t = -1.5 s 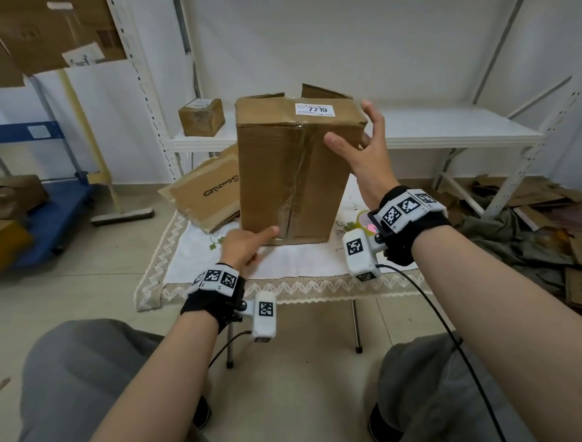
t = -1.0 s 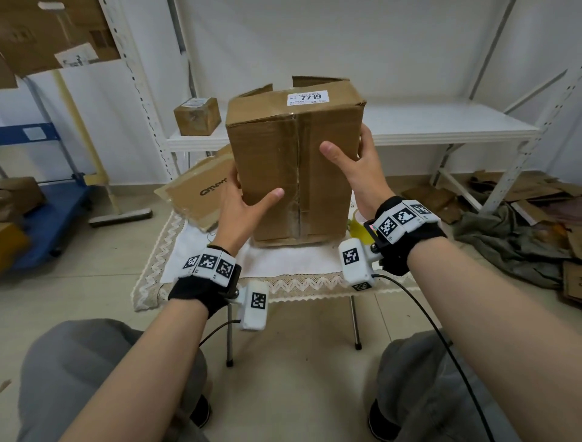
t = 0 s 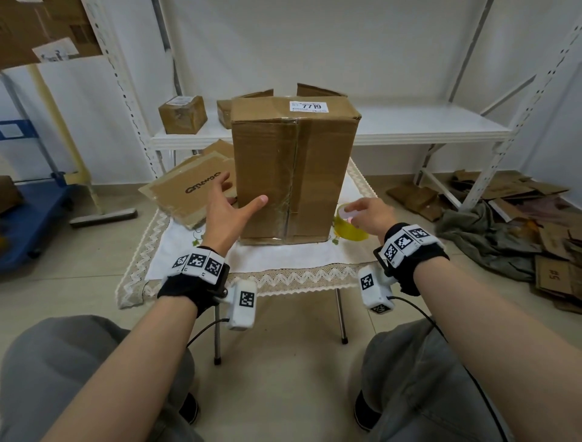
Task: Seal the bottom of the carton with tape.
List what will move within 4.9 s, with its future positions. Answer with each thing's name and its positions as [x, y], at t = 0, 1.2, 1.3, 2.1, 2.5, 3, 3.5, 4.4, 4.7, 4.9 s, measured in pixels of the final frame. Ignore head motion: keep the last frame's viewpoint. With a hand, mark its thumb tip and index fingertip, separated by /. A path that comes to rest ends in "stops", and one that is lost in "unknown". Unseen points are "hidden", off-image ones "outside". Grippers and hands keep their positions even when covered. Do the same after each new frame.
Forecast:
brown carton with 7719 label: [293, 167] [288, 190] stops
yellow tape roll: [349, 224] [307, 273] [306, 279] [289, 292] [290, 292] [288, 291] [295, 283] [297, 304] [296, 307] [296, 313]
left hand: [267, 194]/[228, 172] [305, 265]/[294, 247] [307, 274]/[297, 253] [289, 289]/[282, 266] [289, 295]/[284, 269] [274, 275]/[290, 284] [295, 291]/[288, 264] [288, 289]/[288, 282] [287, 292]/[296, 282] [288, 298]/[295, 289]
right hand: [356, 219]/[343, 211] [319, 277]/[325, 280] [318, 286]/[324, 286] [303, 307]/[309, 302] [304, 309]/[312, 306] [307, 310]/[303, 301] [306, 306]/[306, 298] [307, 305]/[303, 286] [314, 299]/[310, 288] [315, 298]/[309, 288]

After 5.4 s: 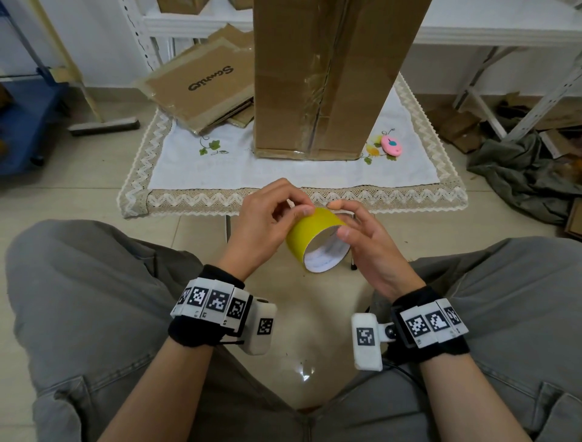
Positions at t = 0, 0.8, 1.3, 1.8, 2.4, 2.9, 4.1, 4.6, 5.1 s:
yellow tape roll: [318, 239] [332, 236] [330, 243] [331, 245] [334, 236] [332, 247] [334, 235] [331, 221] [319, 185]
left hand: [310, 206]/[308, 212] [314, 211]/[311, 195] [313, 210]/[318, 207] [331, 249]/[336, 210] [327, 233]/[316, 217] [330, 245]/[340, 213] [320, 220]/[320, 212] [300, 192]/[302, 193] [286, 181]/[282, 183]
right hand: [333, 228]/[331, 206] [337, 214]/[327, 224] [331, 225]/[316, 225] [340, 229]/[324, 214] [338, 219]/[327, 203] [330, 228]/[322, 211] [342, 215]/[328, 221] [344, 220]/[330, 227] [341, 213]/[353, 218]

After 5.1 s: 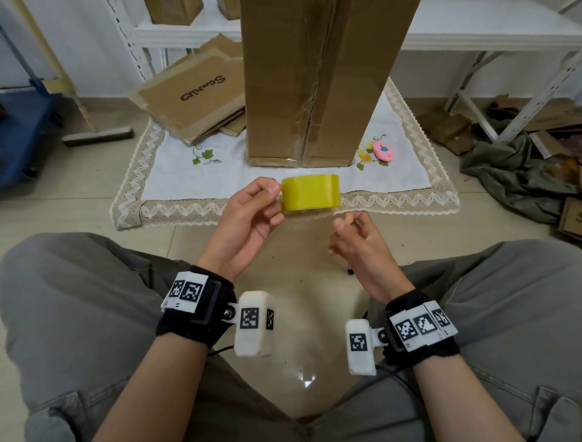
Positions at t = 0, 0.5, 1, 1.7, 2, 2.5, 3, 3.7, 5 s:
yellow tape roll: [311, 193] [322, 200] [379, 64] outside outside outside outside outside outside
left hand: [278, 191]/[275, 192] [283, 182]/[283, 184] [287, 59]/[289, 29] outside outside outside outside outside outside
right hand: [335, 221]/[347, 225] [332, 223]/[333, 192] [398, 70]/[418, 77] outside outside outside outside outside outside

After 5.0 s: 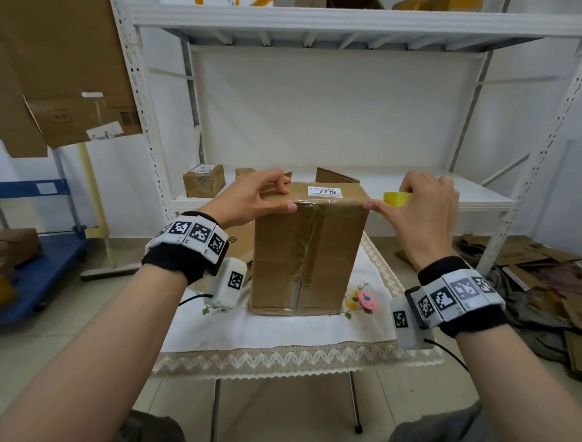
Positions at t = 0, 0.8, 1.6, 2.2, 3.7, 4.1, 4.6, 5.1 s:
yellow tape roll: [398, 202] [387, 207] [391, 205] [401, 208] [396, 209] [398, 208] [401, 208] [403, 206]
small pink cutter: [366, 301] [366, 301] [366, 301] [366, 301] [374, 256] [373, 247] [381, 239] [383, 234]
left hand: [295, 206]/[280, 199] [284, 186]/[289, 190] [382, 213]/[388, 193] [380, 216]/[381, 204] [378, 211]/[379, 200] [379, 200]/[383, 196] [384, 203]/[386, 197] [384, 203]/[386, 197]
right hand: [364, 198]/[402, 200] [368, 189]/[390, 199] [379, 188]/[392, 205] [409, 241]/[403, 242] [370, 262]/[365, 256] [371, 252]/[363, 238] [378, 240]/[373, 237] [375, 230]/[375, 228]

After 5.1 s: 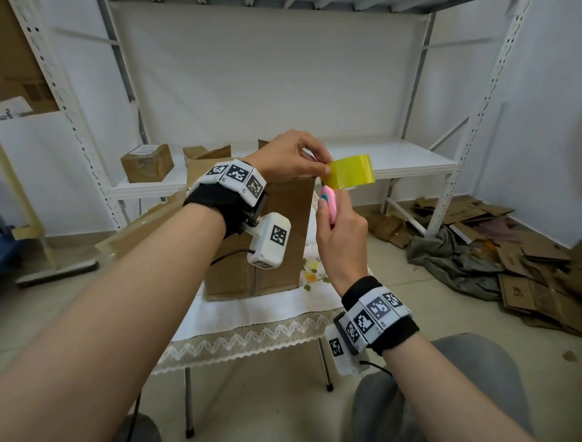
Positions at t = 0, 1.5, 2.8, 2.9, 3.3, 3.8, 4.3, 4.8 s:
yellow tape roll: [349, 172] [347, 169] [346, 174] [347, 175] [345, 178] [339, 183] [359, 190] [340, 252]
small pink cutter: [329, 202] [326, 235] [311, 267] stops
left hand: [330, 171]/[332, 163] [329, 169]/[328, 164] [323, 186]/[313, 171] [324, 186]/[312, 173] [324, 183]/[320, 174] [320, 183]/[328, 173] [318, 181]/[324, 173] [331, 175]/[331, 167]
right hand: [322, 199]/[323, 197] [326, 231]/[327, 244] [334, 179]/[352, 169] [334, 180]/[352, 168] [337, 178]/[350, 176] [341, 173]/[337, 180] [366, 178]/[352, 187] [314, 257]/[352, 239]

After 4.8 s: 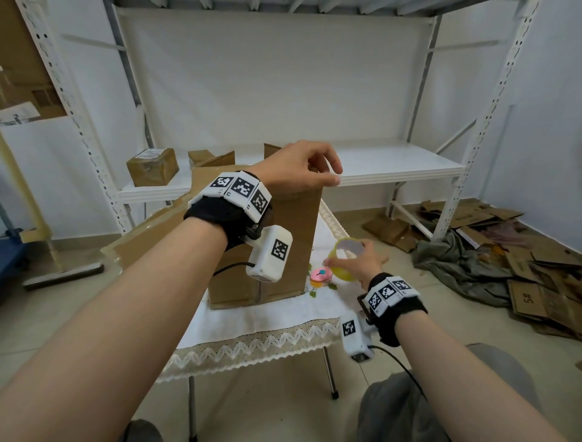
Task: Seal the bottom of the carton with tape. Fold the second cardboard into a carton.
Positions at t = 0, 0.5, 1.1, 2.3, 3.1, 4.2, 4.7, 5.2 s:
brown carton with 7719 label: [260, 233] [260, 233] [258, 226] [257, 227] [281, 148] [299, 211] stops
yellow tape roll: [346, 259] [332, 267] stops
flattened Sanrio cardboard: [148, 235] [148, 235] [148, 235] [148, 235] [148, 235] [148, 235] [147, 231] [110, 224]
left hand: [338, 181]/[338, 173] [329, 179]/[324, 156] [275, 200]/[268, 159] [200, 159]/[188, 153] [247, 133]/[226, 108] [244, 242]/[227, 214] [182, 269]/[175, 264] [161, 229]/[153, 235]
right hand: [320, 263]/[359, 244] [325, 164]/[323, 162] [317, 172]/[322, 162] [285, 169]/[303, 162] [341, 127]/[319, 134] [320, 196]/[324, 180] [228, 236]/[230, 225] [191, 244]/[200, 237]

